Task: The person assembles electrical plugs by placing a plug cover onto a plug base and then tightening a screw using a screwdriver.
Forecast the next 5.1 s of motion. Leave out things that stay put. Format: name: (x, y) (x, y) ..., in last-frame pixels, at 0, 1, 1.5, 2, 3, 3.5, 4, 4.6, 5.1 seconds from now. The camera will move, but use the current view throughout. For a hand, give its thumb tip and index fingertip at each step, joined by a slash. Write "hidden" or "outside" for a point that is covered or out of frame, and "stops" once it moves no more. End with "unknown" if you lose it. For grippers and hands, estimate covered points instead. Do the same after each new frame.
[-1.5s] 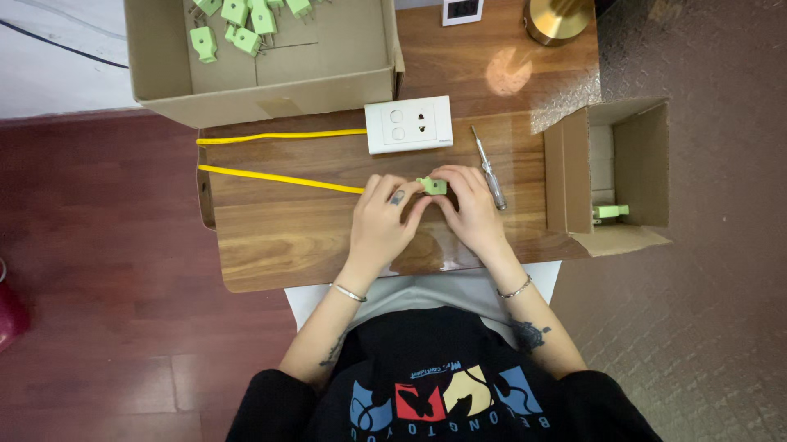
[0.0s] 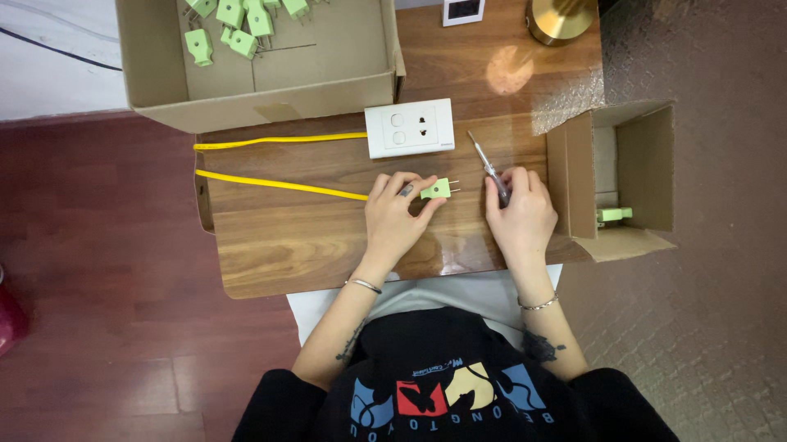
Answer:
clear-handled tester screwdriver: (489, 169) (463, 180) (458, 175) (451, 181) (458, 181) (447, 179) (438, 182) (440, 182) (449, 186)
right hand: (489, 184)/(505, 183) (448, 180)/(460, 173) (443, 177)/(454, 168) (437, 185)/(444, 177) (442, 187)/(452, 173) (434, 195)/(437, 167) (438, 185)/(425, 173) (432, 188)/(424, 178) (427, 193)/(442, 176)

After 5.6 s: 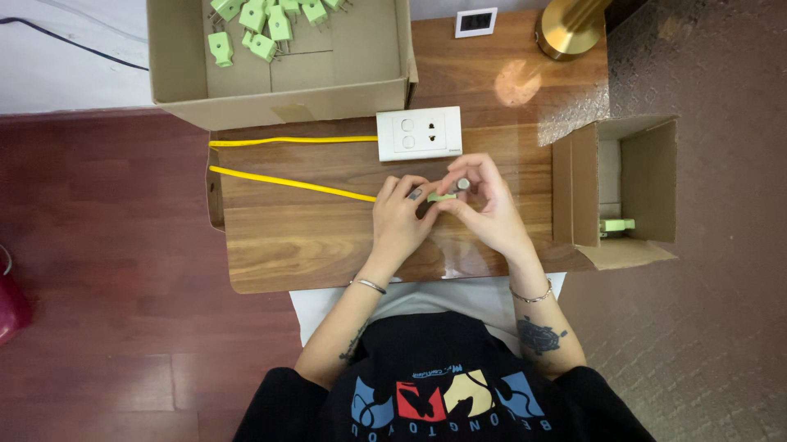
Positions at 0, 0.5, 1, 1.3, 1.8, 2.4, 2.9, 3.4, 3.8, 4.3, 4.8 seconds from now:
clear-handled tester screwdriver: (460, 187) (455, 190) (455, 187) (456, 194) (456, 181) (453, 184) (454, 191) (451, 179) (452, 184) (463, 183) (517, 161)
right hand: (436, 204)/(449, 167) (436, 200)/(443, 184) (438, 202)/(445, 173) (433, 205)/(452, 189) (460, 183)/(440, 173) (449, 187)/(440, 179) (430, 205)/(443, 182) (450, 183)/(438, 167) (437, 194)/(442, 177) (449, 187)/(455, 173) (512, 165)/(523, 162)

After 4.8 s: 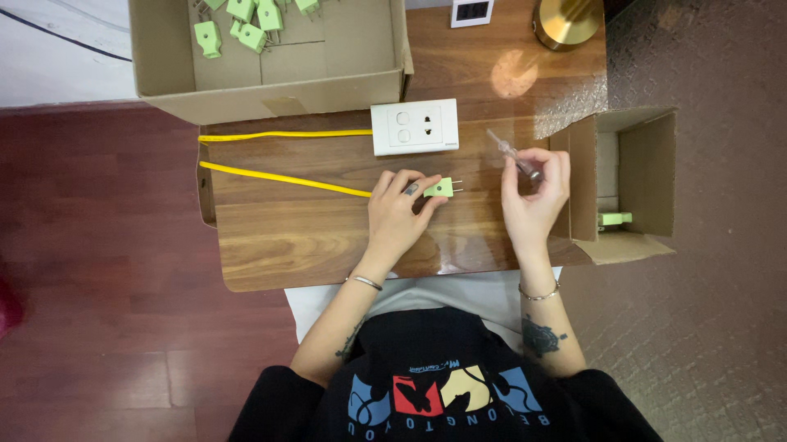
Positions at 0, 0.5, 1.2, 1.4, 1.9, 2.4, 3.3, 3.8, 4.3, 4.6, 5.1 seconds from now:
clear-handled tester screwdriver: (514, 155) (497, 142) stops
green plug cover: (439, 188) (439, 187) (438, 187) (437, 185) (438, 192) (435, 198) (434, 199) (435, 199) (456, 172) (451, 174) (447, 178)
left hand: (445, 198)/(438, 180) (445, 198)/(438, 181) (437, 201)/(435, 180) (435, 200)/(434, 178) (434, 206)/(435, 184) (430, 214)/(432, 190) (414, 207)/(414, 204) stops
right hand: (509, 159)/(519, 156) (501, 166)/(500, 157) (474, 181)/(472, 165) (475, 180)/(473, 164) (471, 182)/(467, 172) (443, 207)/(442, 189) (441, 209)/(441, 189) (439, 210)/(440, 189) (463, 180)/(460, 160) (461, 183)/(453, 164) (459, 185)/(449, 176)

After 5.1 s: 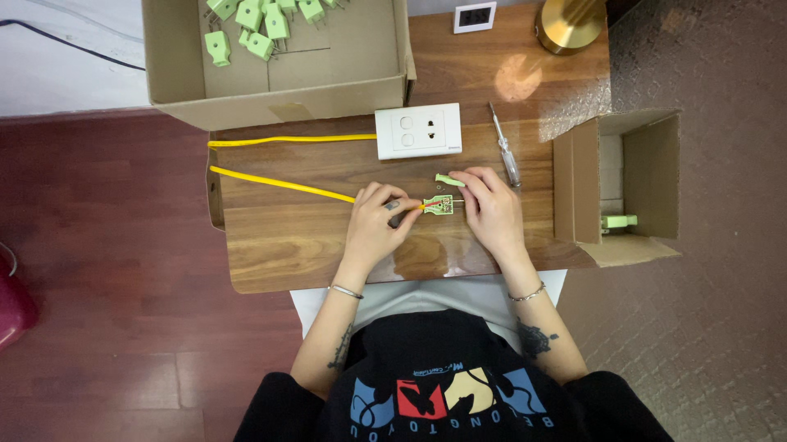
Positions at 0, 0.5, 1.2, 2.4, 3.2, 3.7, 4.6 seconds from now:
right hand: (462, 187)/(452, 178) (466, 183)/(456, 177) (462, 190)/(457, 186) (467, 192)/(467, 191) (456, 215)/(458, 209) (457, 214)/(458, 211) (468, 204)/(469, 202)

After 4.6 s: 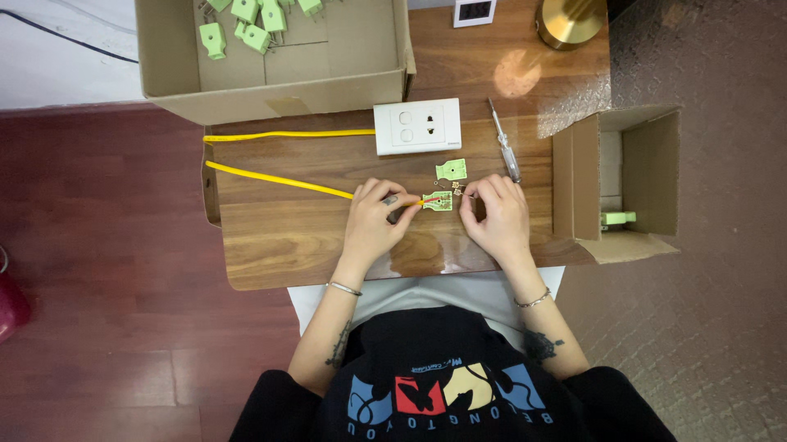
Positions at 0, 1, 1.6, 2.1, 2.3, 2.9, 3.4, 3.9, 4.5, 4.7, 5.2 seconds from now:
brass plug prong: (460, 192) hidden hidden hidden hidden hidden (462, 191) (462, 193) (451, 206) stops
left hand: (415, 208)/(417, 204) (405, 213)/(414, 206) (392, 185)/(398, 182) (404, 172)/(413, 166) (399, 173)/(410, 166) (435, 218)/(433, 189) stops
right hand: (466, 200)/(468, 199) (446, 209)/(449, 190) (446, 211)/(450, 190) (446, 212)/(449, 191) (446, 212)/(449, 191) (446, 211)/(449, 190) (474, 198)/(472, 195) (469, 201)/(472, 199) (458, 209)/(459, 208) stops

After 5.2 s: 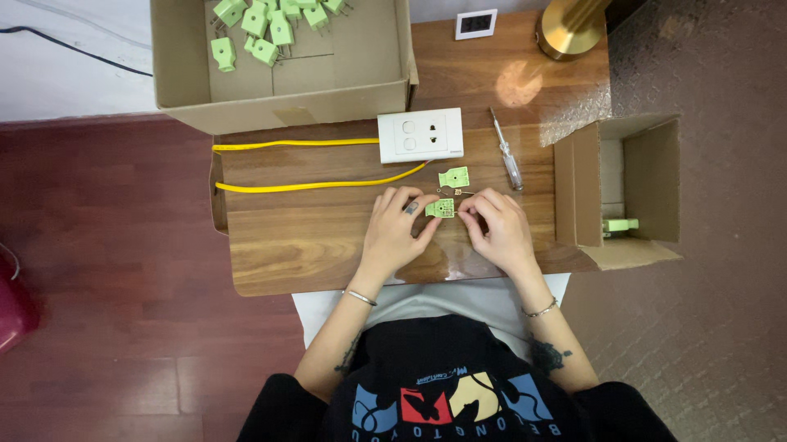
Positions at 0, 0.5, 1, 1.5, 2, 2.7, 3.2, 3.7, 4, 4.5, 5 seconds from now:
right hand: (461, 214)/(462, 213) (459, 214)/(461, 212) (466, 205)/(466, 201) (476, 196)/(476, 194) (466, 203)/(468, 203) (465, 206)/(459, 206) (470, 201)/(458, 196) (467, 194)/(469, 184) (464, 194)/(467, 182) (477, 190)/(472, 174) (472, 193)/(477, 173)

